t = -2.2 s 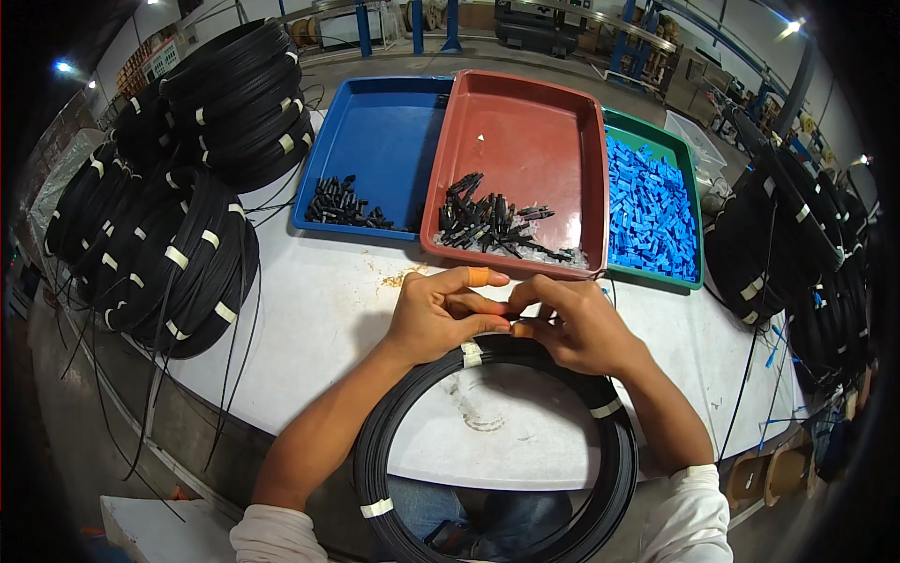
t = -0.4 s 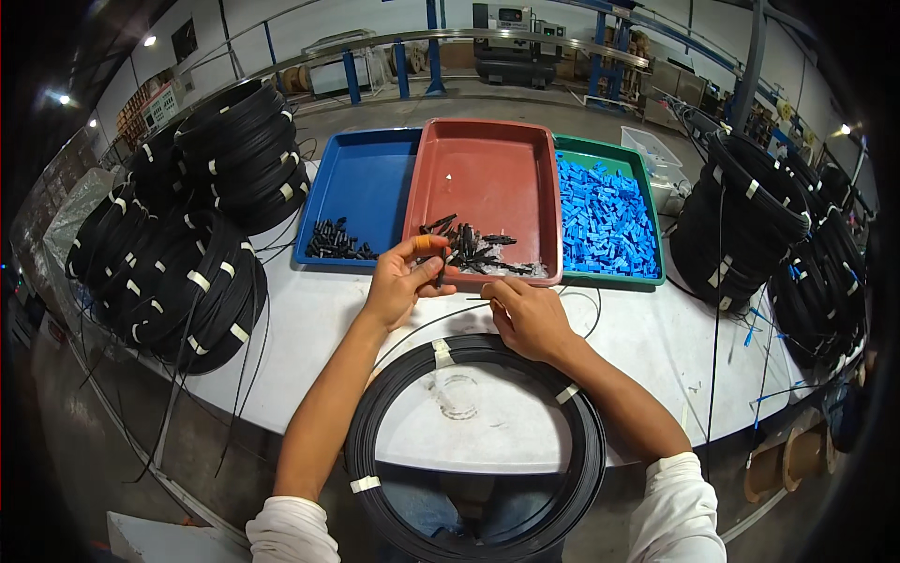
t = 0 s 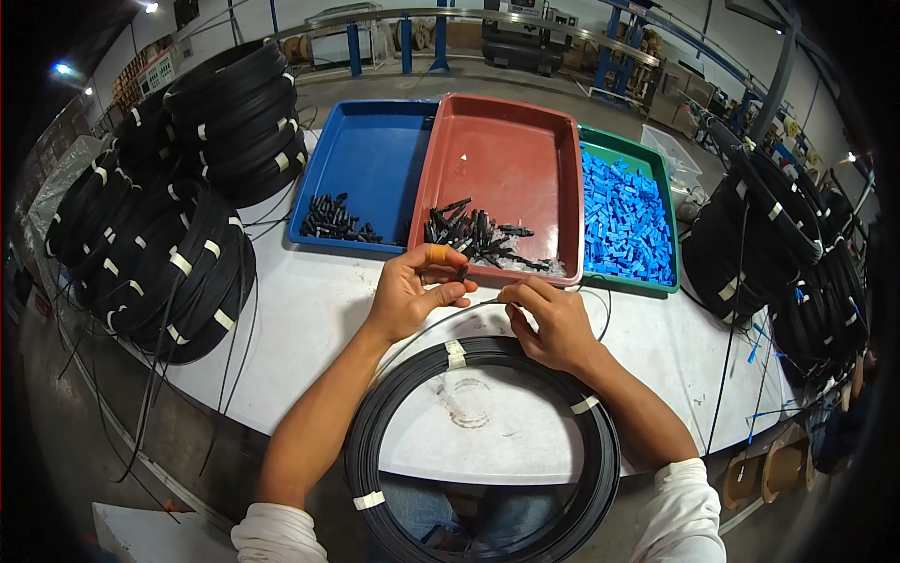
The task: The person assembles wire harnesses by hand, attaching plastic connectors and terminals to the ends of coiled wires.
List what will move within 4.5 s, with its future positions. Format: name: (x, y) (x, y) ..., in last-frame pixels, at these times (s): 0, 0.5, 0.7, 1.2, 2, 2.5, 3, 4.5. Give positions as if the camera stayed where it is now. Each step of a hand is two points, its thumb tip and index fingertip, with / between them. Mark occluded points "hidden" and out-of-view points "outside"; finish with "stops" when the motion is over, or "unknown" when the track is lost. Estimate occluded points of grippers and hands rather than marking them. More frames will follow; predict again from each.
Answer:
black connector body: (461, 276) (474, 295) (474, 295) (478, 306) (471, 310) (468, 314) (468, 319) (481, 324)
left hand: (462, 287)/(461, 259) (475, 308)/(461, 263) (476, 309)/(461, 255) (479, 316)/(464, 249) (486, 325)/(475, 262) (484, 327)/(469, 270) (485, 335)/(473, 274) (479, 326)/(481, 311)
right hand: (514, 314)/(506, 302) (517, 315)/(503, 301) (514, 314)/(505, 302) (513, 310)/(511, 298) (505, 318)/(506, 305) (514, 326)/(510, 308) (509, 332)/(506, 315) (507, 336)/(506, 327)

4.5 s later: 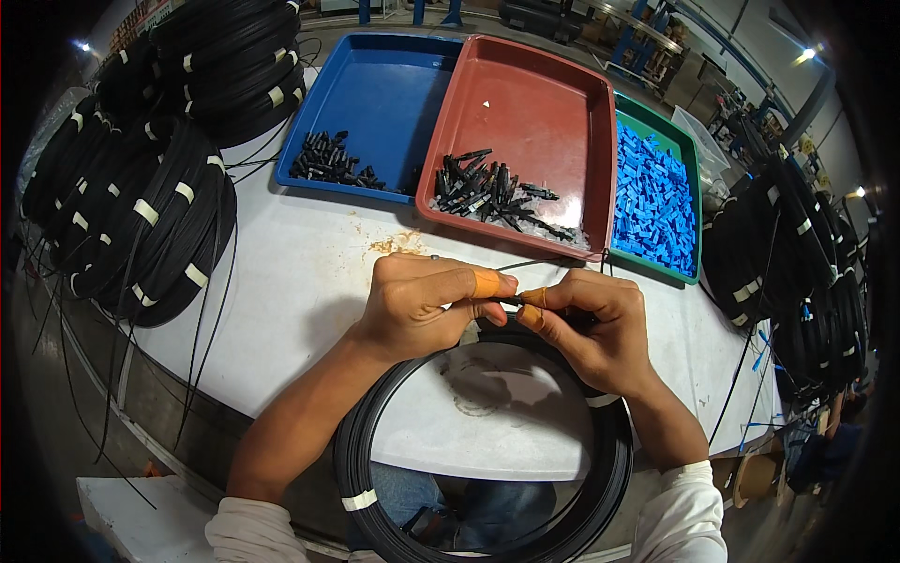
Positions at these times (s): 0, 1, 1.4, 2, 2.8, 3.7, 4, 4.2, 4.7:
black connector body: (503, 300) (491, 301) (456, 273) (468, 278) (494, 286) (496, 295) (503, 298) (500, 301) (494, 305)
left hand: (499, 302)/(506, 285) (468, 280)/(482, 289) (444, 260)/(460, 271) (446, 263)/(466, 277) (493, 296)/(481, 260) (470, 290)/(486, 288) (482, 297)/(494, 293) (486, 302)/(489, 295) (489, 319)/(477, 302)
right hand: (532, 318)/(532, 306) (508, 320)/(514, 312) (537, 315)/(529, 287) (517, 299)/(521, 287) (529, 298)/(524, 287) (525, 305)/(523, 294) (520, 307)/(520, 294) (517, 312)/(516, 298) (517, 304)/(515, 296)

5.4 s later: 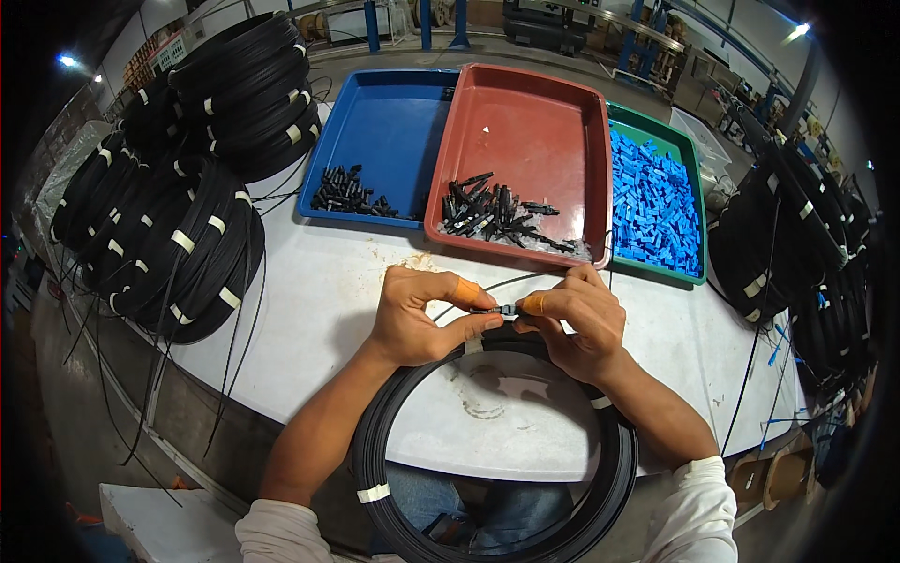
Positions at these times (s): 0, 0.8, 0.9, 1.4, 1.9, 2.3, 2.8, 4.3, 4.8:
black connector body: (503, 310) (511, 309) (507, 308) (517, 312) (509, 311) (488, 331) hidden (516, 254) (503, 272)
left hand: (494, 321)/(487, 302) (494, 320)/(498, 308) (493, 320)/(495, 307) (495, 323)/(500, 311) (492, 324)/(495, 312) (476, 259)/(476, 249) (537, 230)/(543, 220) (444, 241)/(448, 227) (458, 262)/(456, 254)
right hand: (521, 317)/(530, 311) (534, 314)/(532, 300) (529, 316)/(527, 299) (530, 318)/(535, 301) (522, 322)/(524, 308) (516, 342)/(498, 324) (509, 360)/(493, 338) (516, 267)/(515, 246) (516, 284)/(516, 266)

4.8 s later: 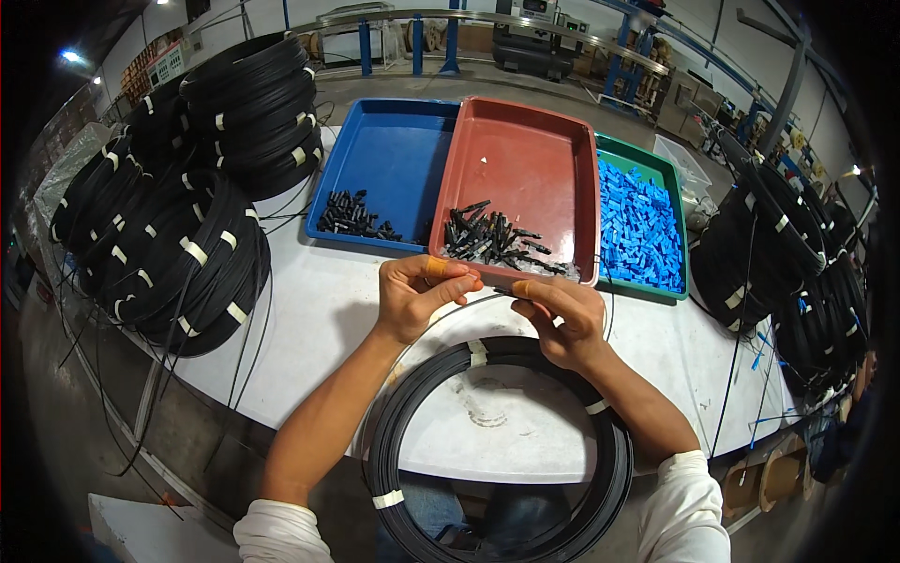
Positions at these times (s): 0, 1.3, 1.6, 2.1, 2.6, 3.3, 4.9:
coiled black cable: (503, 350) (505, 350) (504, 350) (502, 350) (507, 353) (483, 382) (504, 353)
black connector body: (506, 293) (498, 293) (500, 294) (498, 293) (476, 321) (453, 328) (501, 312)
left hand: (464, 284)/(463, 277) (476, 296)/(475, 287) (478, 296)/(479, 287) (476, 292)/(479, 277) (457, 284)/(472, 278) (609, 251)/(617, 245) (454, 287)/(441, 246)
right hand: (517, 303)/(518, 287) (517, 308)/(515, 292) (522, 305)/(524, 301) (509, 305)/(519, 296) (490, 333)/(491, 317) (475, 349)/(470, 324) (515, 323)/(508, 306)

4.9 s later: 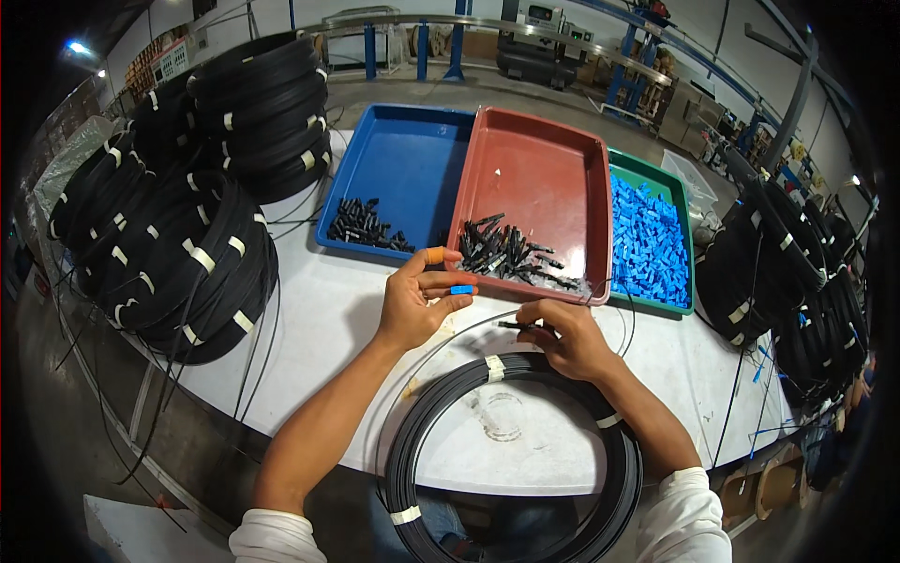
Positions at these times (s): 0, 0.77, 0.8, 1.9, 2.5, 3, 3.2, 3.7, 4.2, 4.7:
blue connector housing: (461, 290) (481, 304) (483, 306) (488, 323) (489, 321) (481, 316) (481, 313) (485, 322) (489, 327) (495, 325)
left hand: (469, 300)/(456, 258) (474, 297)/(478, 293) (476, 300)/(480, 295) (493, 329)/(495, 312) (496, 327)/(492, 295) (484, 329)/(480, 314) (484, 326)/(480, 310) (491, 337)/(471, 268) (495, 341)/(477, 282) (497, 339)/(491, 301)
right hand: (528, 336)/(522, 319) (528, 335)/(518, 319) (527, 335)/(517, 320) (531, 351)/(520, 335) (532, 349)/(524, 334) (533, 322)/(541, 310) (533, 323)/(539, 309) (532, 326)/(557, 301) (529, 329)/(551, 304) (536, 325)/(542, 313)

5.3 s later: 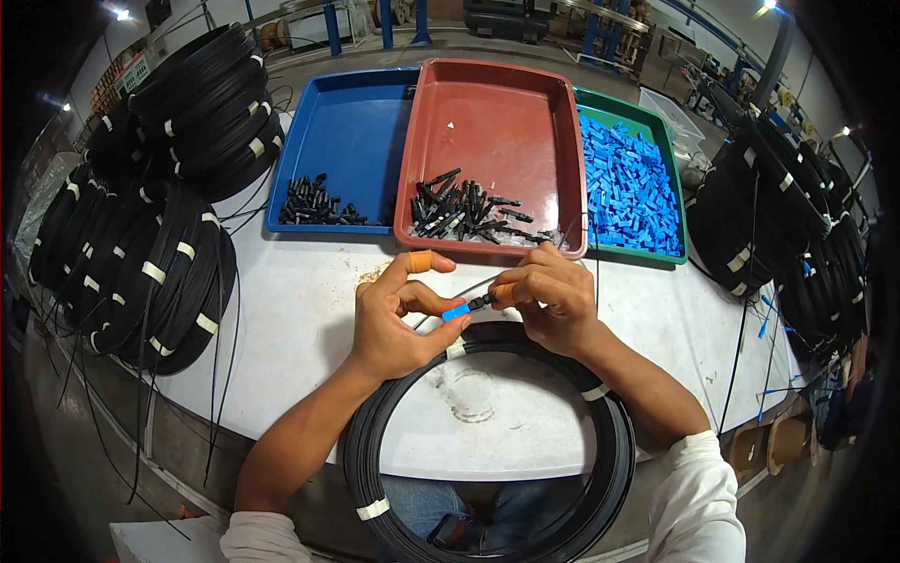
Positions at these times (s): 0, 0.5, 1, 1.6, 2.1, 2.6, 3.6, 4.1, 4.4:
blue connector housing: (454, 312) (459, 295) (467, 313) (470, 308) (470, 308) (473, 311) (480, 303) stops
left hand: (463, 321)/(447, 263) (464, 304)/(459, 294) (471, 315)/(467, 306) (469, 318)/(468, 304) (471, 315)/(469, 304) (470, 320)/(472, 304) stops
right hand: (510, 295)/(509, 298) (506, 292)/(502, 292) (503, 306)/(500, 300) (494, 316)/(491, 301) (497, 312)/(494, 297) (496, 314)/(492, 300) (505, 300)/(501, 299) (502, 313)/(500, 312) (502, 310)/(500, 304)

